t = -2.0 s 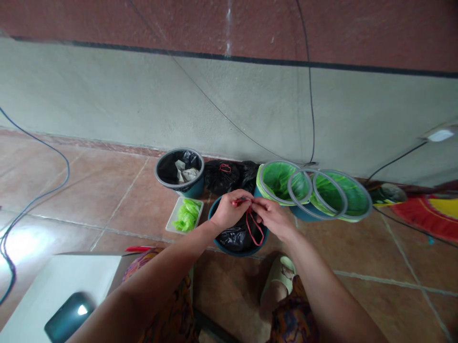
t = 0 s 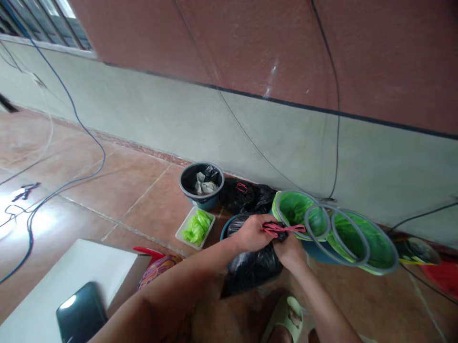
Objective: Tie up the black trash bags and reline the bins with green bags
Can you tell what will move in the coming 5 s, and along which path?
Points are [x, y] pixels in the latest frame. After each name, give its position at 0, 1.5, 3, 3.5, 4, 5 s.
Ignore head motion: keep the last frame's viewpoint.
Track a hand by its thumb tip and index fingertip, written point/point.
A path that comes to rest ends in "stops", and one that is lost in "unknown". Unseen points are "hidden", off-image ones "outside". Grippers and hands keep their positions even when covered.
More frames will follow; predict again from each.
black trash bag with red drawstring: [252, 264] [246, 189] stops
green plastic trash bag: [198, 227] [198, 227] hidden [266, 214] [308, 253] [287, 256]
left hand: [273, 235]/[280, 234] [229, 198]/[227, 185] unknown

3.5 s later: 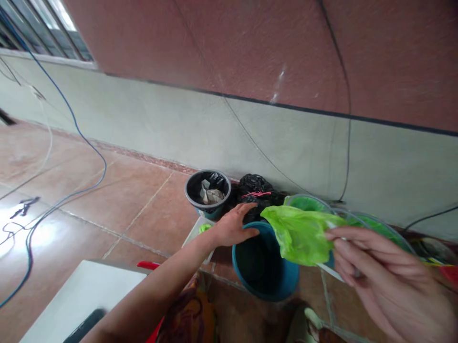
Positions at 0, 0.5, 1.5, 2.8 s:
green plastic trash bag: [302, 234] [349, 274] [320, 276] [309, 273]
right hand: [344, 246]/[339, 237] [379, 266]/[368, 233] [374, 251]/[360, 240] [374, 252]/[363, 245]

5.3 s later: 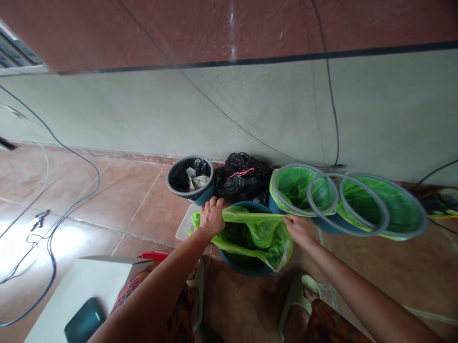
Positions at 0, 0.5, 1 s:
left hand: [221, 218]/[224, 204] [244, 214]/[245, 212] [244, 204]/[242, 210]
right hand: [285, 217]/[283, 223] [281, 216]/[278, 213] [272, 221]/[275, 225]

